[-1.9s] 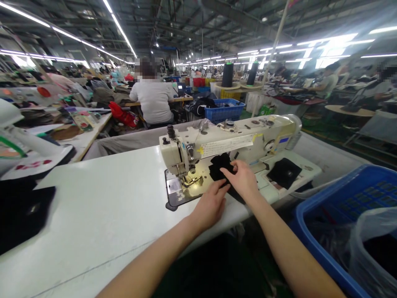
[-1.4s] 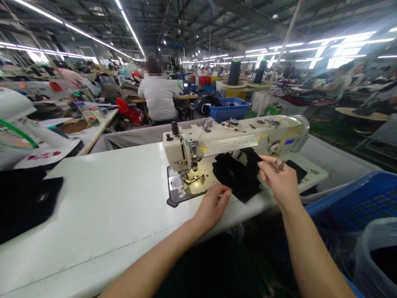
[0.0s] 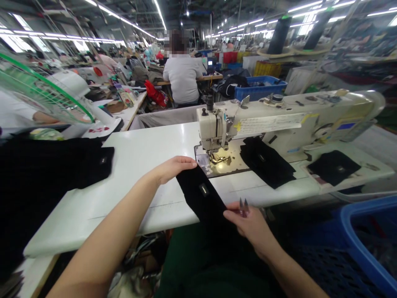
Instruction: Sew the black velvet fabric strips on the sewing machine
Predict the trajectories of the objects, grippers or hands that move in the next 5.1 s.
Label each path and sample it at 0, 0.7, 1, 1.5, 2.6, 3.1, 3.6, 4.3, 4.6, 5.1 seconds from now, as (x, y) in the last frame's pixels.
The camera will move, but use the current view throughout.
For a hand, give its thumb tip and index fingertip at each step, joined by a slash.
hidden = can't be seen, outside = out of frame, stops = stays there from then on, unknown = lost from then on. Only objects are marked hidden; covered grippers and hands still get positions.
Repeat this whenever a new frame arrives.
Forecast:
black velvet strip with label: (202, 195) (205, 190) (204, 186) (203, 183) (205, 181) (205, 174) (204, 165) (201, 154) (200, 150) (198, 142)
small thread snips: (243, 208) (233, 215) (227, 216) (226, 215) (226, 215) (226, 218) (222, 202) (220, 180) (217, 176) (252, 171)
left hand: (200, 167)/(199, 169) (208, 166)/(209, 168) (206, 164)/(211, 164) (207, 162)/(210, 162) (205, 162)/(211, 160) (208, 212)/(219, 203) (212, 199)/(218, 191) (210, 181)/(215, 176) (209, 174)/(213, 171) (207, 165)/(211, 162)
right hand: (224, 211)/(225, 211) (224, 210)/(220, 207) (227, 207)/(213, 200) (226, 205)/(215, 200) (227, 205)/(217, 203) (229, 208)/(218, 204) (225, 196)/(217, 193) (220, 178)/(214, 176) (219, 174)/(214, 172) (250, 167)/(242, 164)

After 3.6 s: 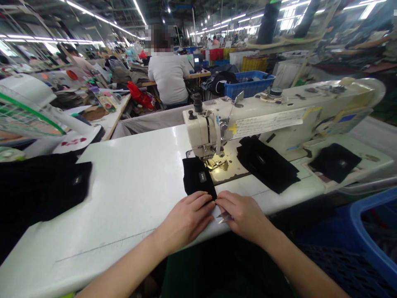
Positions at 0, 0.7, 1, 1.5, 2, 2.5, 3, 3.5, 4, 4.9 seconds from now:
black velvet strip with label: (198, 179) (194, 165) (192, 161) (189, 151) (186, 148) (182, 151) (143, 160) stops
black velvet strip with label: hidden hidden hidden hidden hidden hidden (221, 189) (212, 198) (207, 186) (203, 188)
black velvet strip with label: (267, 164) (267, 164) (267, 164) (267, 164) (267, 164) (255, 156) (224, 184) (225, 190) (267, 162) (267, 166)
small thread snips: (223, 218) (218, 190) (215, 186) (254, 177) (269, 163) (268, 156) (260, 212) (246, 201) (300, 167) (250, 201)
left hand: (211, 217)/(218, 206) (208, 194)/(213, 187) (206, 186)/(210, 181) (202, 174)/(207, 170) (201, 170)/(206, 168) (195, 171)/(200, 166) (182, 163)/(192, 174) (214, 177)/(212, 171) (194, 182)/(194, 173) (185, 176)/(186, 177)
right hand: (226, 209)/(216, 207) (218, 188)/(212, 185) (216, 183)/(211, 181) (251, 174)/(242, 170) (260, 164)/(266, 159) (260, 153)/(262, 156) (239, 204)/(239, 212) (232, 200)/(233, 202) (279, 165)/(280, 162) (230, 191)/(230, 202)

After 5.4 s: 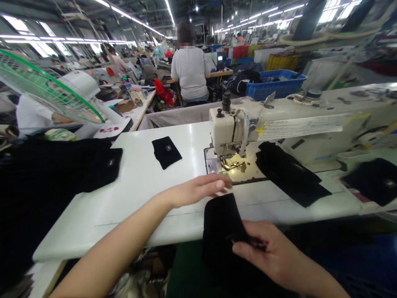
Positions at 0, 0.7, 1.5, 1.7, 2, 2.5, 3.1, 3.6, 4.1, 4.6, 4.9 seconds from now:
black velvet strip with label: (225, 232) (220, 212) (219, 196) (219, 196) (219, 196) (219, 195) (218, 196) (221, 193) (220, 179) (216, 164) (213, 157)
small thread snips: (256, 244) (255, 240) (247, 239) (247, 237) (245, 238) (244, 237) (243, 236) (244, 238) (241, 226) (233, 196) (228, 182)
left hand: (231, 190)/(236, 190) (221, 170)/(219, 173) (221, 168)/(222, 168) (221, 168)/(223, 168) (220, 167)/(223, 168) (219, 168)/(223, 169) (219, 168)/(223, 168) (219, 176)/(226, 172) (226, 220)/(234, 213) (224, 196)/(229, 190) (222, 183)/(226, 179)
right hand: (233, 239)/(232, 246) (240, 231)/(236, 225) (242, 223)/(233, 218) (242, 222)/(233, 219) (242, 223)/(232, 219) (242, 222)/(232, 219) (241, 221)/(232, 218) (246, 224)/(233, 215) (247, 219)/(232, 210) (235, 192)/(228, 188) (231, 180)/(225, 177)

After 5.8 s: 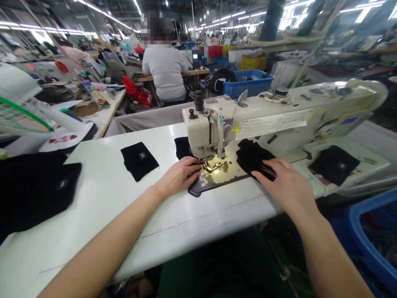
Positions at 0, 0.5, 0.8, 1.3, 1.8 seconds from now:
black velvet strip with label: (185, 151) (179, 154) (157, 158) (152, 156) (152, 156)
black velvet strip with label: (258, 161) (255, 164) (259, 169) (270, 183) (226, 211)
small thread snips: (268, 171) (270, 175) (279, 178) (304, 188) (267, 208)
left hand: (200, 173)/(206, 170) (191, 174)/(197, 167) (167, 177)/(174, 169) (223, 195)/(231, 201) (226, 189)/(226, 189)

